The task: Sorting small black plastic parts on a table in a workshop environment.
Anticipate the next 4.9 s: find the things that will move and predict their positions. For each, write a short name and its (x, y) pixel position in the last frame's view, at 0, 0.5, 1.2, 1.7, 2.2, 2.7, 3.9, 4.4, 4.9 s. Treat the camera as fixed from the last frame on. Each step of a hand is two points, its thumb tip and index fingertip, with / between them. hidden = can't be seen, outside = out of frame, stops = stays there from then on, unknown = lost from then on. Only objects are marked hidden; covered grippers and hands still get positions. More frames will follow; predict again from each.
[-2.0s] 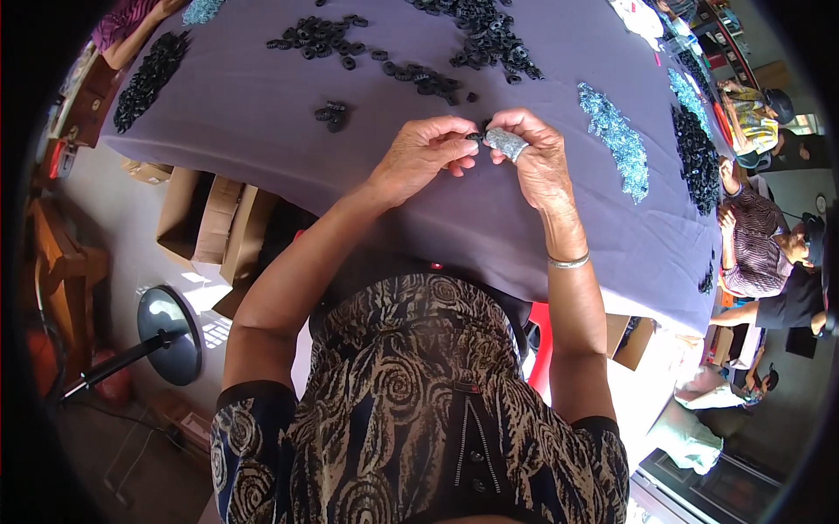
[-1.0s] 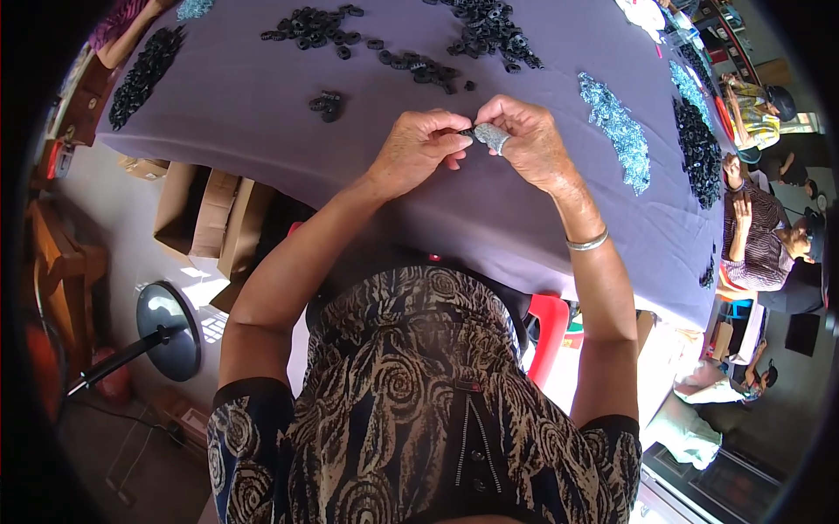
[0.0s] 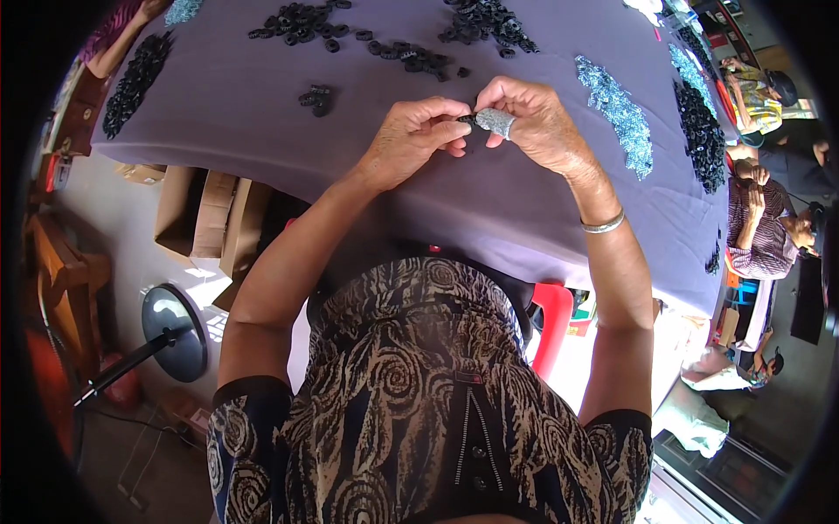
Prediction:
black plastic ring: (468, 121) (464, 123) (469, 113) (485, 123) hidden hidden hidden hidden hidden
left hand: (465, 126)/(474, 117) (464, 130)/(472, 120) (467, 122)/(474, 109) (480, 134)/(487, 119) (463, 107)/(465, 92) (347, 84)/(350, 77) (411, 96)/(419, 88) (383, 82)/(393, 65) (400, 88)/(409, 70)
right hand: (486, 121)/(475, 113) (479, 122)/(477, 121) (496, 98)/(485, 95) (500, 105)/(484, 135) (521, 101)/(493, 145) (580, 130)/(579, 131) (484, 69)/(471, 54) (434, 55)/(430, 42) (455, 67)/(448, 58)

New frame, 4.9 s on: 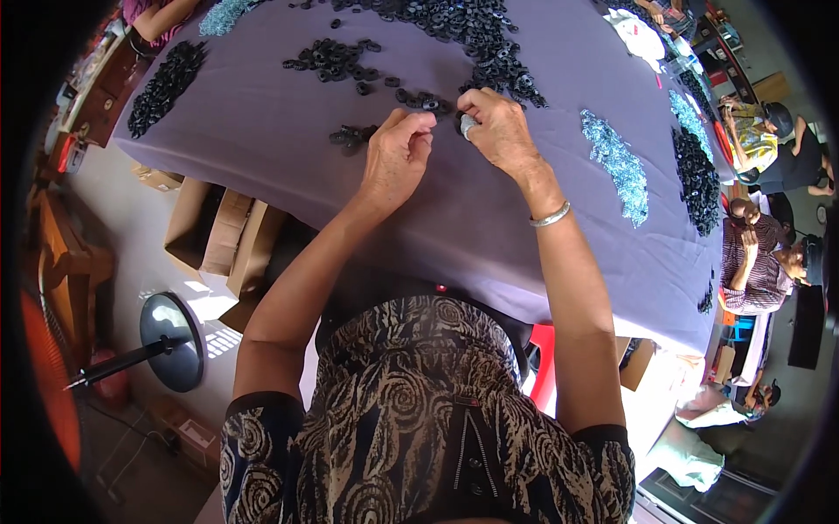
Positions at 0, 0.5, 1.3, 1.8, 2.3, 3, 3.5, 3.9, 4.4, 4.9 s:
left hand: (422, 135)/(432, 119) (469, 166)/(476, 143) (468, 157)/(477, 149) (468, 158)/(478, 153) (468, 161)/(475, 153) (468, 162)/(474, 154) (462, 154)/(469, 146) (457, 148)/(466, 136) (463, 153)/(471, 142) (470, 161)/(476, 150)
right hand: (472, 118)/(466, 109) (480, 159)/(484, 144) (556, 162)/(552, 153) (526, 163)/(528, 155) (517, 153)/(523, 146) (484, 164)/(482, 154) (546, 151)/(539, 141) (541, 160)/(537, 152) (514, 171)/(515, 158) (521, 168)/(515, 157)

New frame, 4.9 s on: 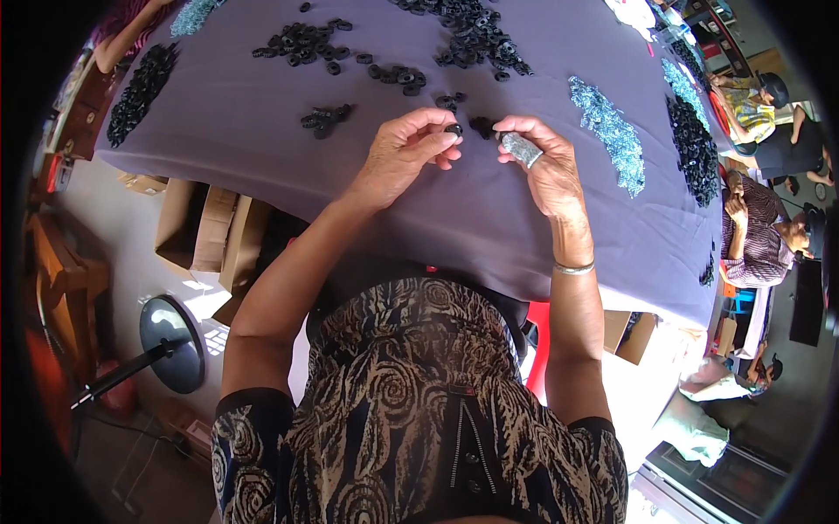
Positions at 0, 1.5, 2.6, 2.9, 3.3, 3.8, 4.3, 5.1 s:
black plastic ring: (454, 130) (468, 149) (475, 140) (492, 157) (492, 150) hidden hidden hidden
bunch of small black plastic clips: (482, 126) (482, 126) (482, 126) (482, 126) (482, 126) (482, 126) (524, 138) (497, 121)
left hand: (451, 135)/(458, 123) (468, 156)/(474, 145) (468, 148)/(476, 136) (488, 162)/(496, 151) (487, 155)/(490, 149) (343, 97)/(345, 88) (353, 98)/(352, 81) (368, 91)/(374, 63)
right hand: (506, 140)/(499, 128) (482, 146)/(481, 138) (511, 116)/(489, 138) (505, 141)/(463, 152) (507, 142)/(480, 172) (496, 123)/(505, 110) (515, 137)/(516, 130) (485, 124)/(486, 112)

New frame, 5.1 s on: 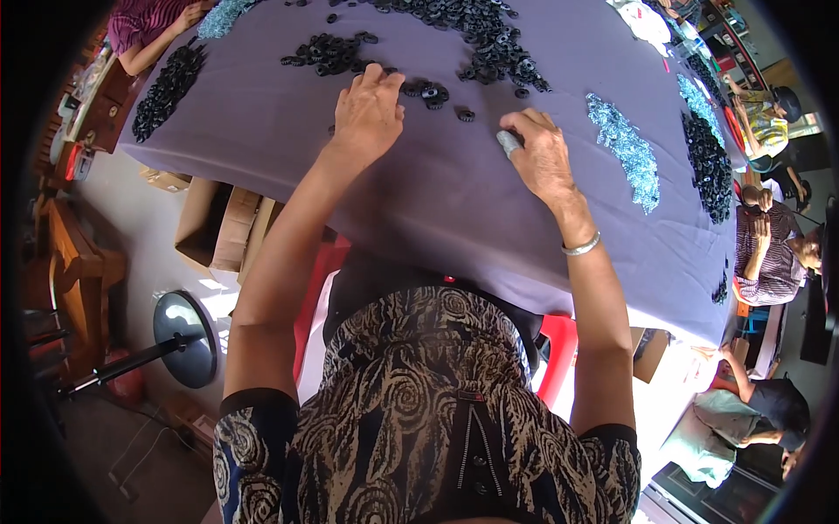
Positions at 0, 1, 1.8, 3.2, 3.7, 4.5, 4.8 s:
black plastic ring: hidden (455, 102) (493, 153) (479, 148) (483, 153) (487, 162) (492, 167)
bunch of small black plastic clips: (516, 136) (551, 153) stops
bunch of shiny bluish metal springs: (644, 193) (644, 193) (644, 193) (644, 193) (644, 193) (641, 192) (602, 159)
left hand: (393, 103)/(399, 76) (457, 113)/(460, 95) (491, 163)/(497, 147) (480, 148)/(488, 140) (482, 155)/(491, 154) (485, 162)/(491, 161) (491, 166)/(497, 165)
right hand: (505, 139)/(506, 127) (583, 151)/(587, 146) (583, 151)/(592, 145) (542, 175)/(546, 164) (543, 166)/(547, 159) (637, 207)/(648, 201) (605, 173)/(607, 156)

